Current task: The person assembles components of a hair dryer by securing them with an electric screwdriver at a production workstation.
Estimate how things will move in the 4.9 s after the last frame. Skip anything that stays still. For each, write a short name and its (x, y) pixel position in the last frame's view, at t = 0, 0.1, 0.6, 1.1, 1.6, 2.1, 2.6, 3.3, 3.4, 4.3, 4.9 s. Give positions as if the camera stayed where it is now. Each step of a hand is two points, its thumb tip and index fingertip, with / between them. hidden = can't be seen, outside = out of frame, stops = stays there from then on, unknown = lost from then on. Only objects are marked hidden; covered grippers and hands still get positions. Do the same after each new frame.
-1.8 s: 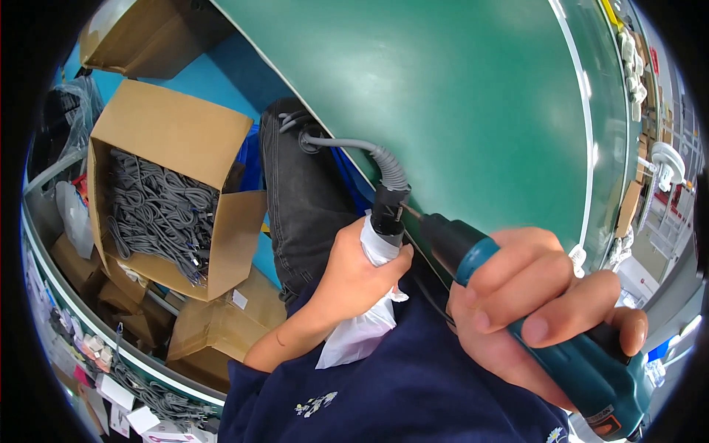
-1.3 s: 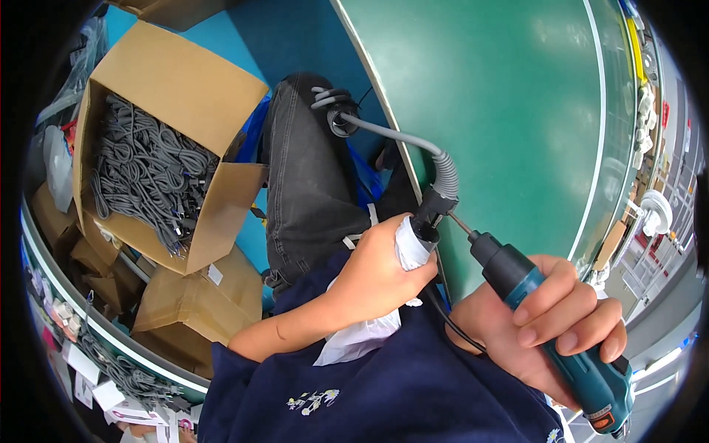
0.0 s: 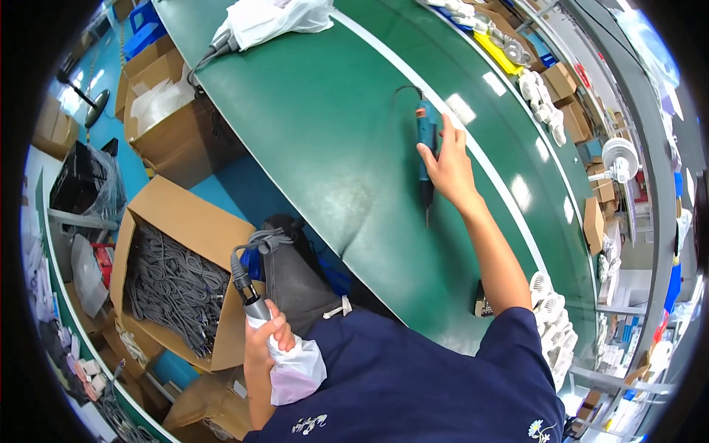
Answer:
teal electric screwdriver: (425, 150) (408, 162) stops
hair dryer in white bag: (282, 352) (284, 349) (302, 345) (315, 355) (308, 352) (295, 302) (329, 333) (354, 382) (339, 371) (258, 255) (244, 259)
left hand: (279, 320)/(273, 315) (282, 316)/(277, 311) (319, 316)/(310, 311) (340, 320)/(330, 313) (341, 316)/(317, 304) (309, 311)/(290, 295) (419, 388)/(412, 362) (326, 317)/(326, 289) (280, 302)/(282, 277) (238, 277)/(253, 267) (251, 271)/(281, 254)
right hand: (423, 145)/(445, 121) (429, 146)/(445, 126) (440, 245)/(447, 246) (355, 277)/(344, 259) (334, 292)/(337, 262) (316, 295)/(316, 294) (328, 318)/(334, 316) outside outside (297, 322)/(301, 316) (309, 359)/(302, 357)

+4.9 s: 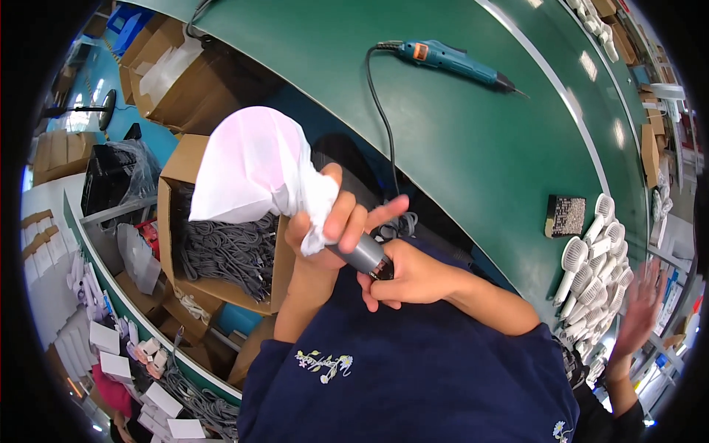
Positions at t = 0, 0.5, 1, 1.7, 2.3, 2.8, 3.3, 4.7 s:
hair dryer in white bag: (290, 188) (331, 178) (372, 182) (348, 183) (327, 174) (323, 170) (299, 200) (288, 323)
left hand: (300, 200)/(333, 174) (357, 198)/(362, 200) (402, 194)/(398, 221) (383, 196)/(377, 193) (363, 177)/(363, 179) (365, 178)/(364, 184) (337, 216)/(341, 222) (301, 319)/(315, 311)
right hand: (376, 292)/(368, 289) (384, 296)/(371, 291) (396, 299)/(396, 300) (383, 253)/(391, 245) (384, 239)/(383, 234) (374, 232)/(374, 231) (392, 229)/(388, 227) (375, 321)/(370, 299)

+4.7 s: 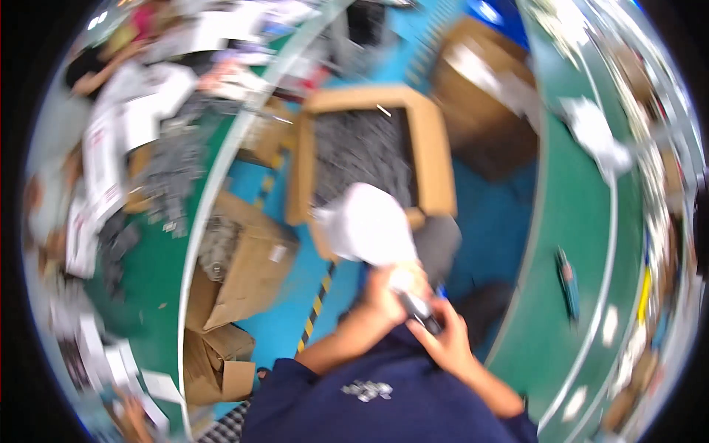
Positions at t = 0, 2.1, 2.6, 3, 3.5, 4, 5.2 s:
hair dryer in white bag: (379, 246) (384, 256) (392, 251) (392, 254) (390, 260) (418, 275) (480, 271)
left hand: (407, 261)/(414, 272) (414, 254)/(413, 265) (418, 258)/(417, 268) (418, 259)/(420, 269) (417, 258)/(416, 270) (439, 282)/(431, 293) (496, 298)/(487, 306)
right hand: (412, 327)/(425, 314) (422, 326)/(411, 320) (427, 326)/(419, 317) (429, 330)/(419, 322) (426, 326)/(415, 346) (437, 344)/(424, 346) (431, 347)/(430, 345)

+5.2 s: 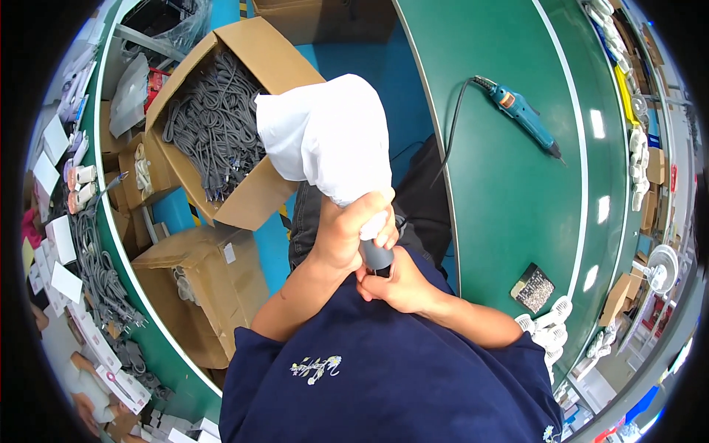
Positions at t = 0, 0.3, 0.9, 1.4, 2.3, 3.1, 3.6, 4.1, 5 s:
hair dryer in white bag: (349, 166) (356, 168) (260, 123) hidden outside hidden hidden hidden (525, 4)
left hand: (383, 190)/(378, 208) (389, 186)/(384, 186) (320, 171)/(323, 163) unknown
right hand: (362, 281)/(360, 279) (365, 275)/(364, 271) (315, 223)/(328, 199) (313, 116)/(303, 59) (421, 133)/(410, 117) (398, 186)/(392, 179) (429, 173)/(431, 160) outside (526, 25)/(518, 24)

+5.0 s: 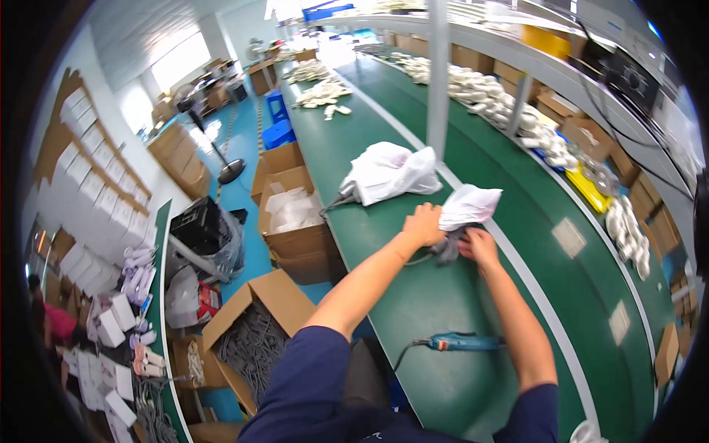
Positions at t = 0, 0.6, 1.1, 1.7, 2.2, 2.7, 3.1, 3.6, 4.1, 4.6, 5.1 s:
hair dryer in white bag: (374, 162) (377, 166) (357, 155) (365, 183) (330, 230) (294, 373) (333, 379) (350, 384) (330, 375) (340, 388) (291, 367)
left hand: (444, 233)/(437, 211) (379, 183)/(363, 168) (359, 175)/(347, 163) (366, 187)/(368, 195) (333, 238)/(345, 237) (295, 371)/(319, 368) (343, 378)/(338, 396) (354, 395)/(360, 399) (324, 378)/(334, 378) (334, 377)/(349, 379) (280, 368)/(309, 365)
right hand: (468, 229)/(464, 228) (458, 396)/(461, 382) (448, 392)/(454, 377) (448, 385)/(454, 370) (424, 379)/(433, 362) (314, 425)/(316, 418) (337, 431)/(346, 441) outside outside outside/(352, 442) (473, 347)/(477, 321)

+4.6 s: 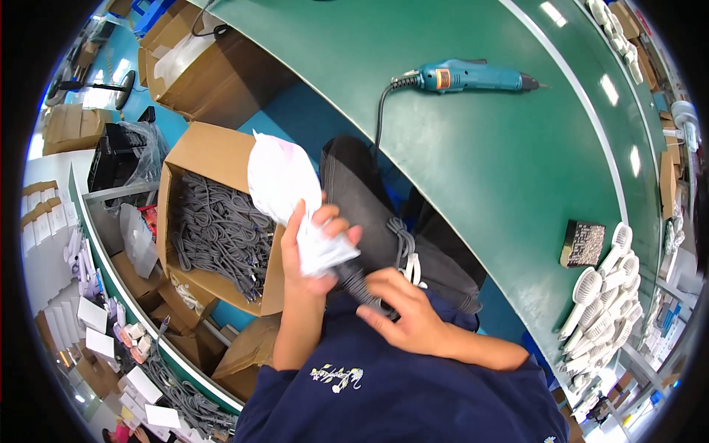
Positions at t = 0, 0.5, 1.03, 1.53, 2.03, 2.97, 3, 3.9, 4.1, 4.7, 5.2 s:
teal electric screwdriver: (476, 78) (478, 78) (679, 301) (618, 291) (609, 275) (623, 281) (621, 278) (533, 109) (534, 138) stops
hair dryer in white bag: (301, 210) (206, 210) (234, 116) (449, 86) (450, 92) (449, 90) (447, 90) (404, 77) (355, 92) (274, 149) (247, 150)
left hand: (290, 200)/(312, 192) (198, 228)/(232, 194) (218, 131)/(271, 123) (449, 92)/(476, 110) (453, 91)/(469, 112) (449, 92)/(477, 113) (448, 92)/(476, 113) (434, 98)/(445, 100) (398, 103)/(403, 96) (302, 141)/(320, 137) (262, 140)/(279, 151)
right hand: (361, 317)/(360, 295) (479, 97)/(474, 54) unknown

